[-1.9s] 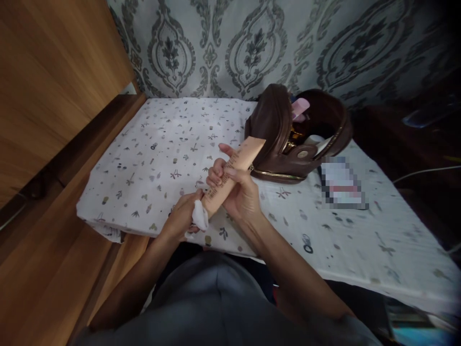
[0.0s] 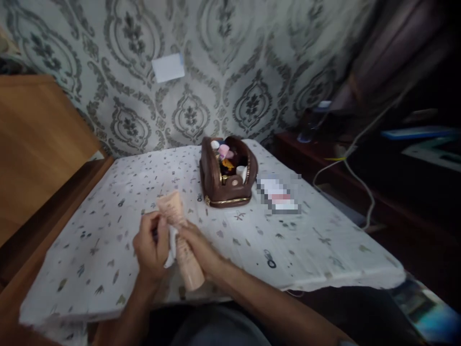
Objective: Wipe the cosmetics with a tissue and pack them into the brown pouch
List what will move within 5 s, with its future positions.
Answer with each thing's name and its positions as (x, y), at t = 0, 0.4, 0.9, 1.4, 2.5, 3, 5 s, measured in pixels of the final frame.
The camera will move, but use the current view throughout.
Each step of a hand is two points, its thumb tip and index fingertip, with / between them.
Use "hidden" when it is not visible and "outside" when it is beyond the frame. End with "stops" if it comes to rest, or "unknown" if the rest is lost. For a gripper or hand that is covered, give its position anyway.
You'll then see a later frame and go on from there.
peach cosmetic tube: (181, 241) (220, 244) (276, 165) (241, 150) hidden hidden hidden
white tissue: (170, 246) (191, 214) (216, 163) (214, 164) (214, 162) (213, 158) (219, 181)
left hand: (165, 219)/(165, 217) (190, 187)/(187, 191) (227, 146)/(231, 147) (224, 148)/(226, 151) (223, 144)/(218, 149) (222, 138)/(221, 139) (225, 164)/(227, 163)
right hand: (172, 225)/(166, 222) (210, 220)/(200, 224) (274, 149)/(262, 145) (238, 136)/(237, 124) (228, 163)/(223, 155) (224, 161)/(220, 140) unknown

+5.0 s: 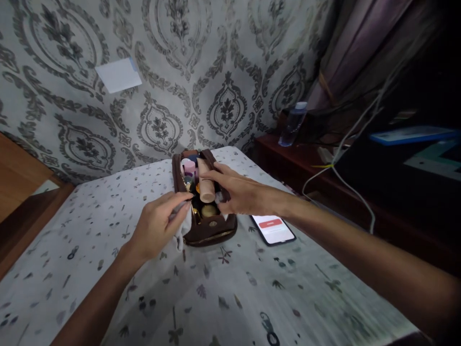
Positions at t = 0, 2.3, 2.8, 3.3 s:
white tissue: (181, 229) hidden (178, 214) (175, 195)

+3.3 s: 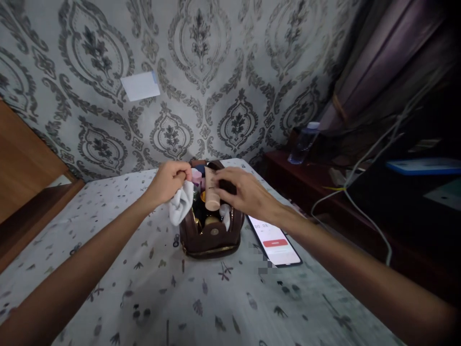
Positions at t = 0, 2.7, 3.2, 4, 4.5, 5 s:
white tissue: (181, 203) (171, 226) stops
left hand: (184, 176)/(188, 183) (193, 149)/(196, 156) (197, 148)/(194, 154) (198, 151)/(197, 148) (202, 153)/(202, 149) (201, 164)/(205, 157)
right hand: (216, 188)/(212, 184) (202, 158)/(206, 159) unknown

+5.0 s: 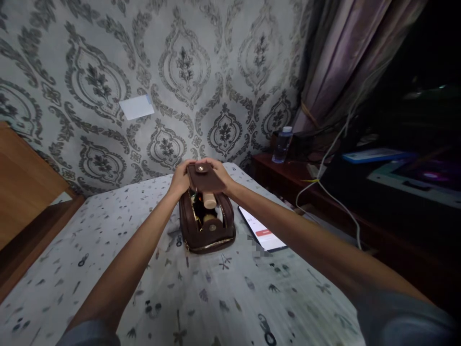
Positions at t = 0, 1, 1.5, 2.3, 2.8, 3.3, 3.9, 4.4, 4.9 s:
left hand: (195, 170)/(199, 164) (218, 244)/(213, 201) (216, 225)/(212, 198) (182, 161)/(184, 167) unknown
right hand: (199, 169)/(197, 166) (214, 190)/(206, 182) (212, 199)/(208, 185) (218, 206)/(211, 192) (218, 206)/(212, 192) (218, 207)/(212, 192) (219, 207)/(212, 192) (219, 208)/(212, 193) (215, 211)/(207, 197)

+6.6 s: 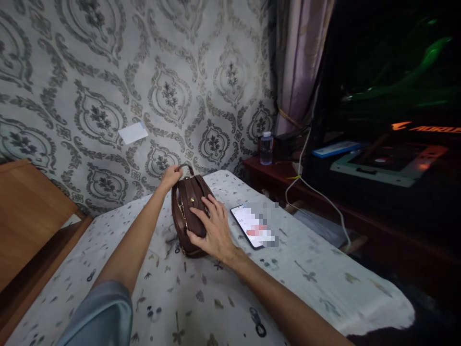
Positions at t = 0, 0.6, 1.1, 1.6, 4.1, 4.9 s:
left hand: (185, 173)/(186, 171) (192, 170)/(189, 173) (191, 168)/(189, 171) (180, 177)/(177, 182) unknown

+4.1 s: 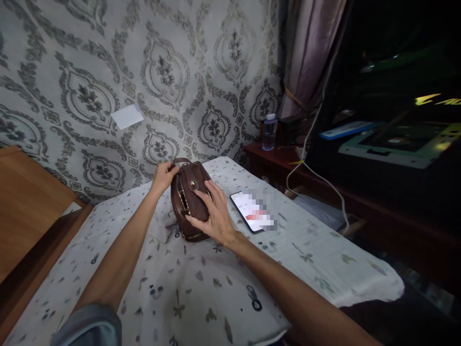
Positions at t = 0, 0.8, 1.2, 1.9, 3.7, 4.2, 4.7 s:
right hand: (187, 215)/(194, 193) (189, 212)/(194, 194) (188, 205)/(193, 194) (202, 146)/(215, 171) (193, 208)/(191, 201) (195, 208)/(196, 198) (194, 211)/(195, 197)

